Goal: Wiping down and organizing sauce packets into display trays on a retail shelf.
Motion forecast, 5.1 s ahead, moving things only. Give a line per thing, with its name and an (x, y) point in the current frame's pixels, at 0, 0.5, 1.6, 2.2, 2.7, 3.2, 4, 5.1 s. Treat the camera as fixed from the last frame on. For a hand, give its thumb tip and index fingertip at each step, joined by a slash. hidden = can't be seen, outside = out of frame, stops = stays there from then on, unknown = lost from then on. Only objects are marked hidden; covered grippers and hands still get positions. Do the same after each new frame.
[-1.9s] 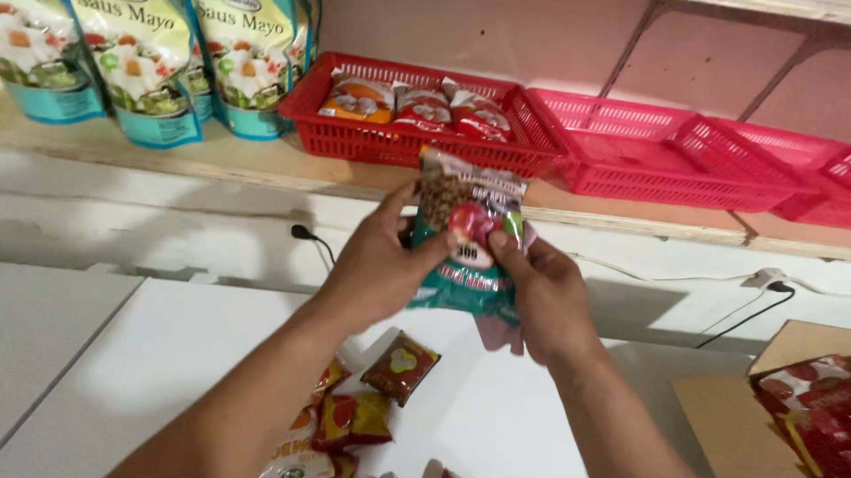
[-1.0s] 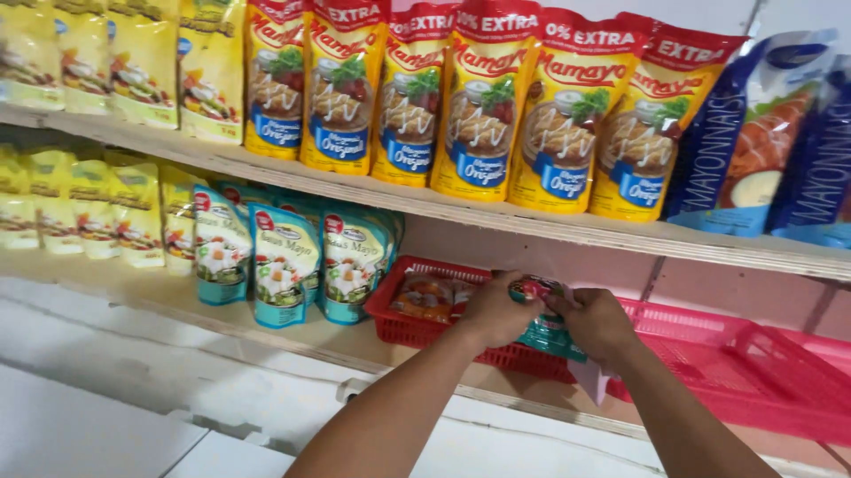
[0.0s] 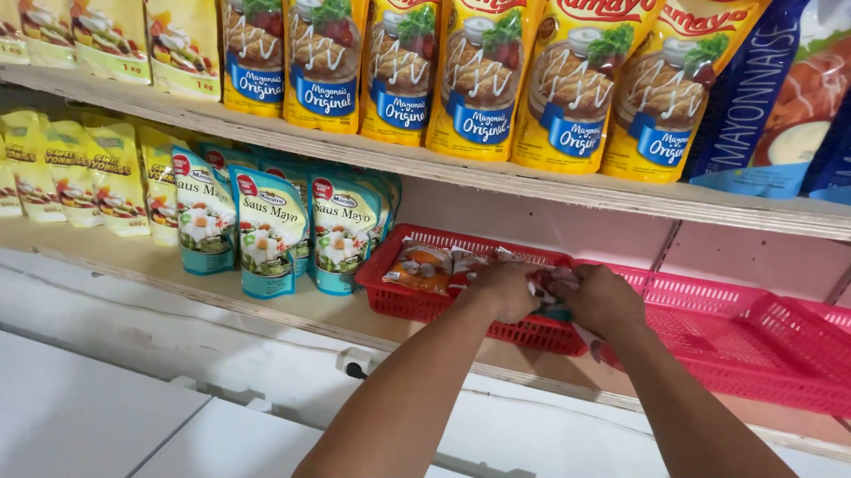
teal snack packet with onion picture: (549, 292) (545, 283) (533, 286) stops
pink wiping cloth: (589, 339) (578, 334) outside outside outside outside outside outside
left hand: (541, 299)/(540, 271) (523, 295)/(530, 288) unknown
right hand: (554, 287)/(566, 280) (558, 291)/(564, 277) outside outside outside outside outside outside

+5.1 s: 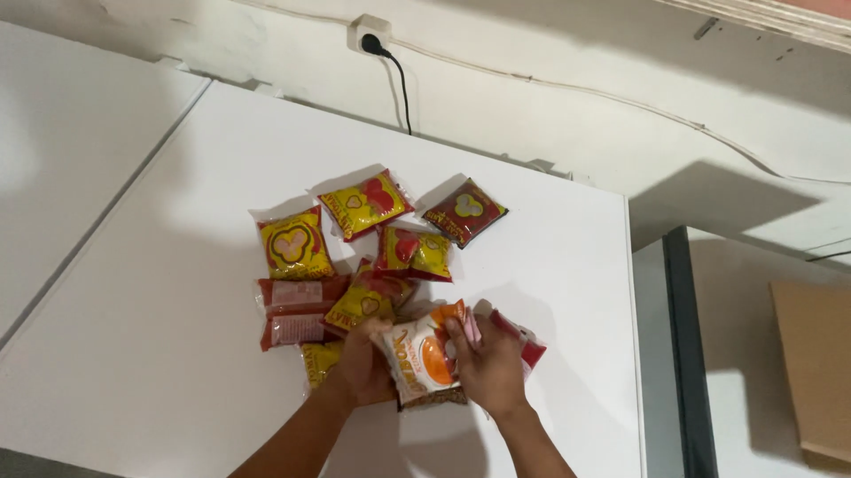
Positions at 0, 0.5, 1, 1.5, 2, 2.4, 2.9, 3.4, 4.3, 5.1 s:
pink wiping cloth: (471, 329) (429, 342) (411, 371) (509, 304) (547, 276) (564, 208) outside outside outside outside
white and orange Saus Lombok packet: (425, 353) (404, 391) (404, 348) (449, 312) (476, 312) (476, 240) outside outside outside outside
left hand: (387, 324)/(422, 326) (386, 309)/(419, 302) (388, 296)/(411, 290) (408, 292)/(425, 303) (453, 326)/(456, 309) (461, 255)/(470, 240) outside outside outside outside
right hand: (447, 322)/(449, 332) (413, 343)/(416, 314) (414, 365)/(416, 333) (479, 316)/(483, 293) (532, 277)/(515, 270) (550, 210)/(533, 197) outside outside outside outside

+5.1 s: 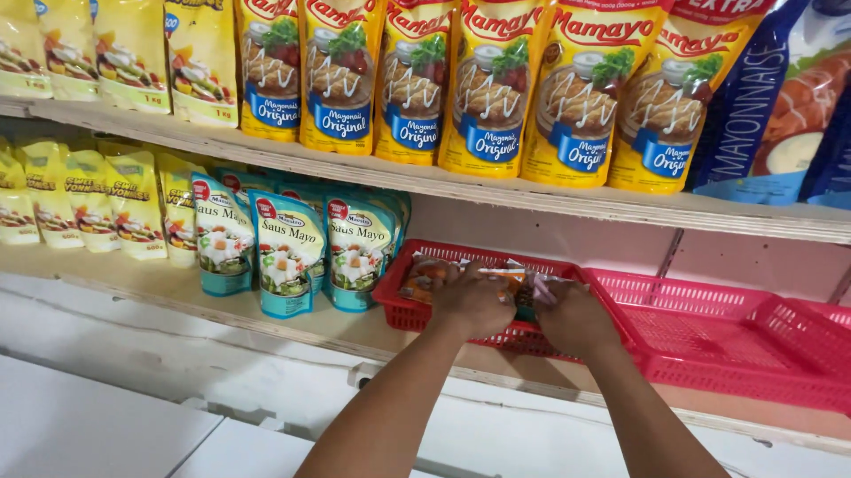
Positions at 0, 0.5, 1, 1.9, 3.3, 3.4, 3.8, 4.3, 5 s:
pink wiping cloth: (544, 288) outside outside outside outside outside outside outside (512, 424)
yellow and red tomato sauce packet: outside outside outside outside outside outside outside outside (418, 388)
left hand: (507, 304)/(507, 279) outside outside outside outside outside outside outside (431, 372)/(400, 338)
right hand: (542, 301)/(545, 288) outside unknown

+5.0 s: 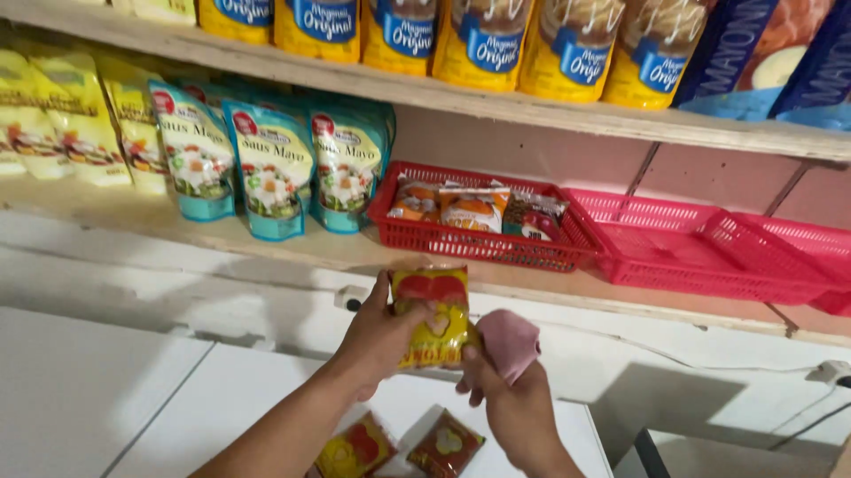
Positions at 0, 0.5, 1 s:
pink wiping cloth: (508, 343) (452, 198) (440, 215)
yellow and red tomato sauce packet: (429, 316) (434, 173) (424, 199)
left hand: (433, 300)/(395, 268) (417, 188)/(416, 150) (420, 203)/(416, 180)
right hand: (471, 356)/(472, 345) (467, 222)/(462, 195) (455, 231)/(449, 200)

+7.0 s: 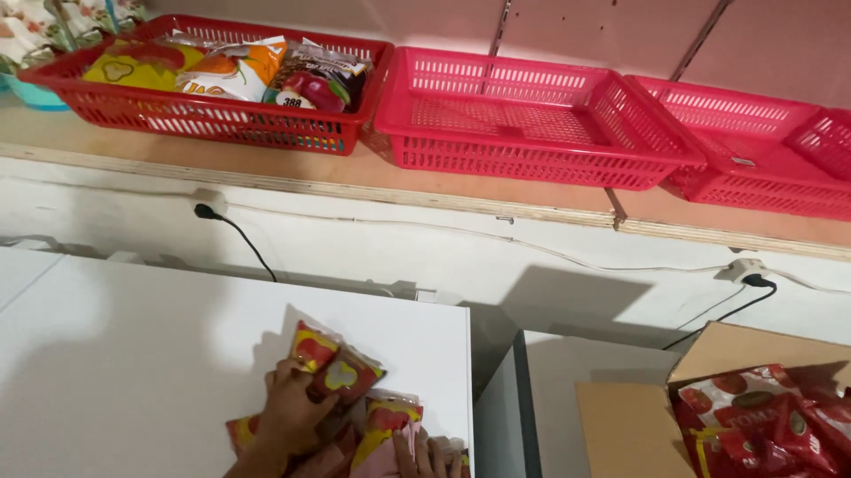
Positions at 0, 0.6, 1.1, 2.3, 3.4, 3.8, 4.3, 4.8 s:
pink wiping cloth: (392, 454) (451, 441) (483, 442) outside outside (429, 468) outside outside
large dark brown sauce packet: hidden outside (466, 477) outside outside outside outside outside
small dark brown sauce packet: (348, 376) (367, 399) stops
yellow and red tomato sauce packet: (312, 348) (319, 380) stops
yellow and red tomato sauce packet: (249, 433) (278, 440) stops
yellow and red tomato sauce packet: (388, 422) (401, 455) stops
left hand: (334, 396)/(315, 364) (381, 432)/(352, 395) outside outside outside/(346, 453) outside outside outside
right hand: outside/(404, 448) (456, 459)/(458, 430) outside/(486, 450) outside/(433, 470) outside outside/(434, 458) outside outside/(400, 473)

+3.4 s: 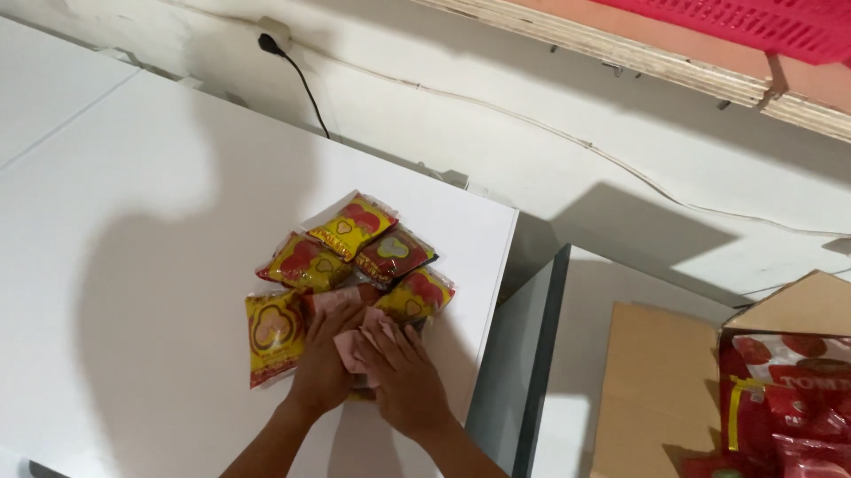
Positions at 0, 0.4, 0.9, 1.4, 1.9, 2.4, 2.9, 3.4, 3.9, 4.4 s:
pink wiping cloth: (359, 343) (441, 355) (413, 371) (414, 356) (424, 345) (425, 339) (425, 348) (361, 343) (433, 359) (426, 364)
large dark brown sauce packet: (366, 372) (385, 358) (386, 353) (387, 352) (392, 355) (385, 351) (381, 353) (393, 351) (379, 353) (387, 355)
left hand: (380, 366)/(368, 312) (372, 358)/(371, 343) (372, 371)/(374, 355) (377, 354)/(370, 342) (369, 348)/(372, 337) (360, 347)/(367, 342) (355, 341)/(357, 341) (348, 353)/(357, 339) (347, 346)/(359, 344) (365, 367)/(366, 357)
right hand: (375, 379)/(362, 339) (459, 371)/(448, 348) (407, 379)/(408, 353) (410, 355)/(413, 347) (423, 367)/(420, 349) (418, 348)/(425, 325) (433, 357)/(425, 346) (362, 369)/(345, 357) (432, 359)/(428, 352) (425, 373)/(427, 358)

